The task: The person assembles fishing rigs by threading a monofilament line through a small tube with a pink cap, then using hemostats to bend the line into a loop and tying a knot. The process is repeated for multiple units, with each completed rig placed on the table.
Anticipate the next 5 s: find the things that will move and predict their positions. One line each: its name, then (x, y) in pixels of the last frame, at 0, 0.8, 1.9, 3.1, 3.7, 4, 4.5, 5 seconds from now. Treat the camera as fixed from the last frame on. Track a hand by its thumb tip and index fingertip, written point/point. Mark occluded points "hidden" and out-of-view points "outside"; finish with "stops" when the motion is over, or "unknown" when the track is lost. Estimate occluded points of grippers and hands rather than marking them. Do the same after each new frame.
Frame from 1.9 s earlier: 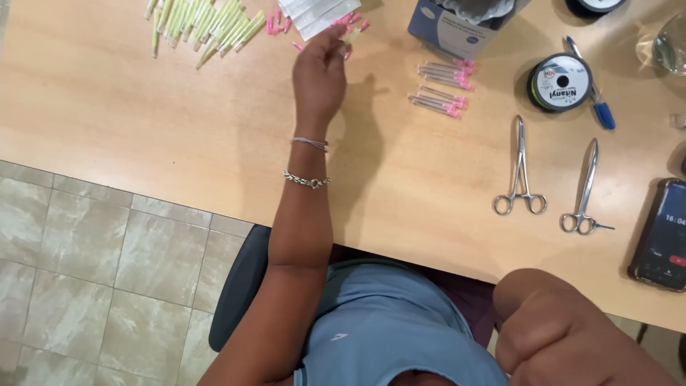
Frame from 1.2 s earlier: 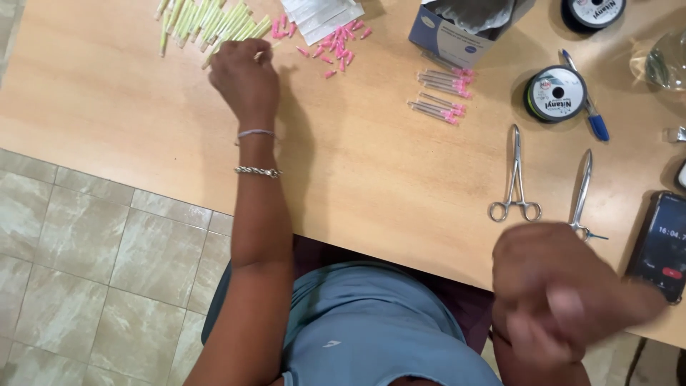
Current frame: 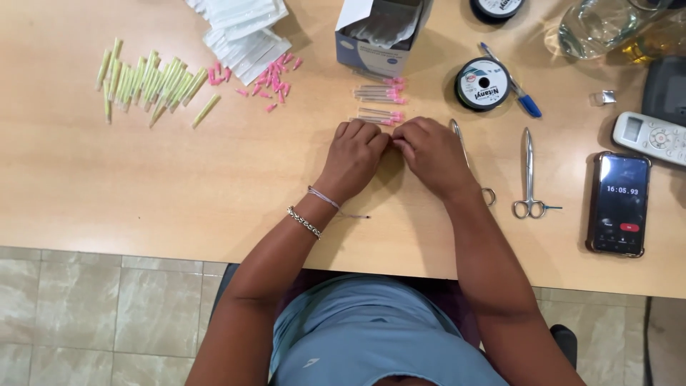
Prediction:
clear tube with coiled yellow line: (206, 110) (206, 110) (197, 97) (203, 87) stops
needle with pink hub: (384, 123) (391, 152) (383, 179) (384, 184) stops
clear plastic needle cap: (370, 122) (376, 154) (349, 133) stops
black spool of neon yellow fishing line: (482, 84) (482, 84) (482, 84) (478, 84) (452, 135) (444, 163) (511, 161) (535, 158)
left hand: (386, 140)/(383, 140) (366, 151)/(372, 151) (202, 107)/(199, 113) (339, 154)/(336, 149) (422, 155)/(429, 123) (412, 170)/(422, 146) (354, 156)/(362, 146) (258, 136)/(260, 137)
right hand: (395, 142)/(396, 134) (398, 143)/(408, 156) (394, 178)/(400, 174) (452, 101)/(504, 62) (415, 164)/(498, 118) (431, 181)/(495, 121) (523, 159)/(549, 121) (550, 150)/(566, 120)

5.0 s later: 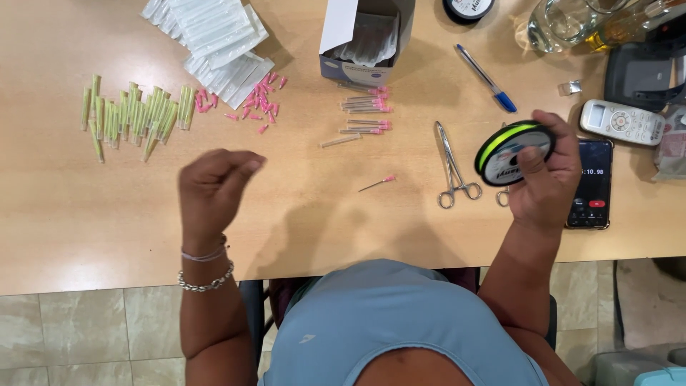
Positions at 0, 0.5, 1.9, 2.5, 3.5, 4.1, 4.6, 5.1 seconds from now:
black spool of neon yellow fishing line: (516, 153) (472, 195) (438, 200) (437, 210) (472, 132) (458, 96) (462, 91) (462, 91)
steel scissors: (503, 196) (503, 196) (503, 196) (503, 196) (503, 196) (507, 172) (509, 159) (513, 160)
left hand: (259, 161)/(262, 161) (101, 128)/(104, 135) outside (408, 187)/(406, 167) (434, 105)/(430, 111) (416, 82)/(416, 87) (417, 82)/(416, 84) (421, 76)/(421, 79)
right hand: (529, 149)/(542, 116) (474, 182)/(467, 152) (424, 179)/(417, 180) (424, 188)/(417, 184) (450, 107)/(446, 105) (444, 80)/(437, 74) (502, 190)/(513, 175) (510, 190)/(521, 184)

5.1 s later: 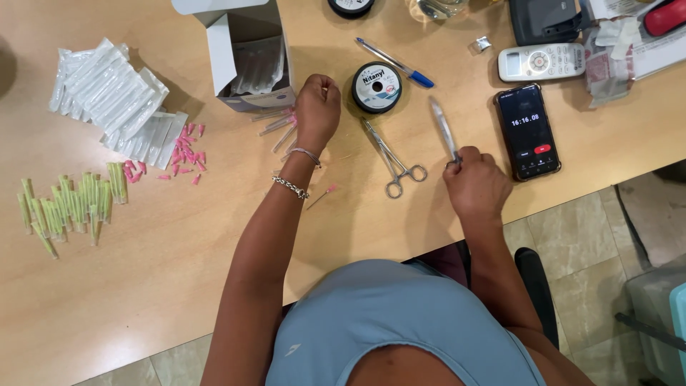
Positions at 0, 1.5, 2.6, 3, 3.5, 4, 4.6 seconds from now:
needle with pink hub: (323, 196) (323, 196) (323, 196) (322, 193) (321, 188) (314, 182) (319, 185)
steel scissors: (447, 137) (437, 119) (450, 131) stops
length of thin yellow fishing line: hidden (314, 89) hidden hidden hidden (355, 201) (349, 208)
left hand: (331, 87)/(333, 88) (309, 89)/(314, 89) (327, 207)/(322, 197) (330, 189)/(327, 190) (317, 181)/(313, 161) (309, 176)/(309, 162) (307, 176)/(306, 170)
right hand: (455, 166)/(464, 157) (431, 148)/(437, 139) (399, 175)/(399, 173) (423, 193)/(424, 194) (375, 204)/(376, 202) (355, 199)/(356, 196) (351, 206)/(355, 205)

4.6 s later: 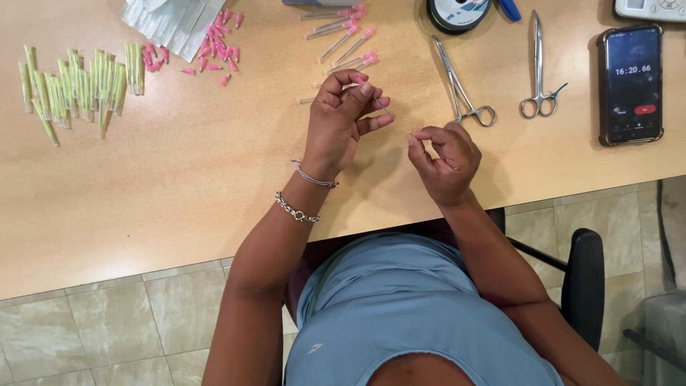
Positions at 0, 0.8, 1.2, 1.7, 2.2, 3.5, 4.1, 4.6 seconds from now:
needle with pink hub: (377, 99) (386, 104) (387, 104) (387, 103) (370, 90) (391, 110) (396, 127) (393, 120)
length of thin yellow fishing line: (408, 134) (410, 130) (409, 129) (405, 125) (407, 127) (402, 135) (390, 160) (387, 157)
left hand: (365, 84)/(364, 78) (375, 91)/(372, 87) (376, 91)/(373, 87) (379, 92)/(376, 88) (362, 82)/(359, 78) (390, 104)/(387, 90) (400, 127)/(402, 105) (395, 122)/(403, 103)
right hand: (410, 131)/(416, 130) (416, 125)/(420, 128) (413, 125)/(418, 127) (405, 128)/(412, 117) (413, 128)/(416, 126) (401, 139)/(436, 126) (406, 95)/(413, 92) (631, 28)/(626, 30)

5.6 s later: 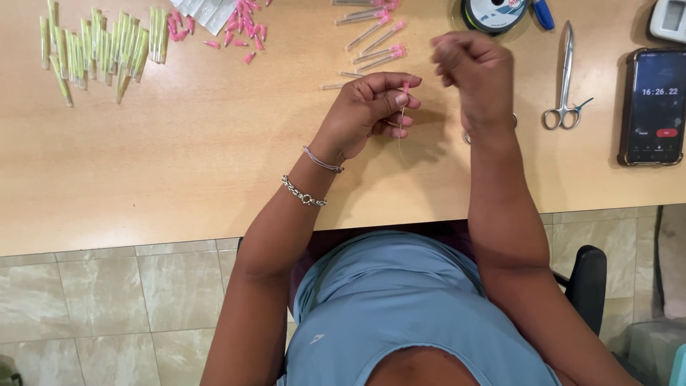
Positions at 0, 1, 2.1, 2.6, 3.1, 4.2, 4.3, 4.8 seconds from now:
needle with pink hub: (403, 106) (403, 107) (404, 109) (404, 110) (304, 62) (395, 56) (400, 57) (412, 63)
curved steel hemostat: (490, 80) (490, 80) (490, 80) (490, 80) (490, 80) (458, 148) (422, 145) (393, 109)
length of thin yellow fishing line: (401, 145) (401, 146) (459, 64) (463, 62) hidden hidden hidden (334, 31)
left hand: (405, 98)/(416, 81) (408, 98)/(415, 83) (408, 101)/(413, 89) (409, 101)/(414, 89) (289, 30)/(295, 17) (366, 62)/(366, 53) (370, 65)/(370, 56) (382, 72)/(386, 61)
right hand: (435, 46)/(433, 48) (425, 57)/(426, 57) (411, 71)/(414, 72) (414, 68)/(417, 69) (412, 161)/(403, 138) (424, 198)/(447, 165) (401, 208)/(412, 168) (377, 165)/(389, 149)

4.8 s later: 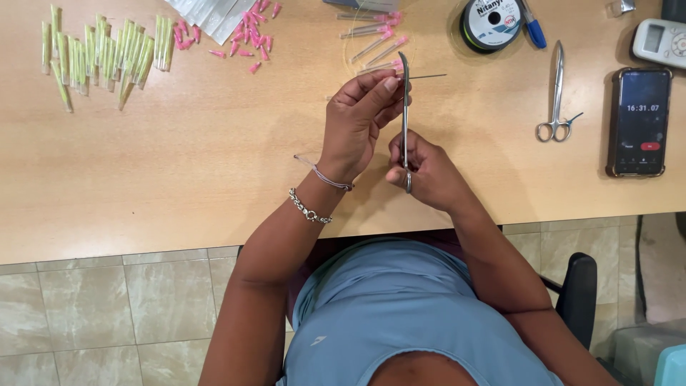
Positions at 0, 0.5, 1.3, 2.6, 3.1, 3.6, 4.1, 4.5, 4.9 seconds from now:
needle with pink hub: (420, 77) (419, 73) (422, 81) (419, 90) (420, 92) (435, 88) (411, 58) (424, 76) (453, 110)
curved steel hemostat: (406, 121) (406, 118) (413, 125) (420, 129) (415, 124) (430, 132) (503, 123) (500, 117) (500, 117)
length of thin yellow fishing line: (346, 45) (348, 43) (350, 45) (355, 48) (381, 30) (390, 32) (364, 42) (381, 41) hidden
left hand: (392, 85)/(395, 75) (392, 83)/(393, 74) (397, 87)/(398, 87) (397, 90)/(403, 97) (400, 89)/(399, 97) (405, 90)/(408, 92) (382, 77)/(392, 79) (393, 89)/(405, 95) (420, 107)/(426, 112)
right hand: (385, 174)/(395, 159) (380, 166)/(404, 164) (389, 171)/(406, 168) (394, 171)/(407, 184) (387, 158)/(420, 162) (394, 182)/(416, 173) (484, 166)/(527, 129) (485, 132)/(500, 110) (440, 110)/(440, 103)

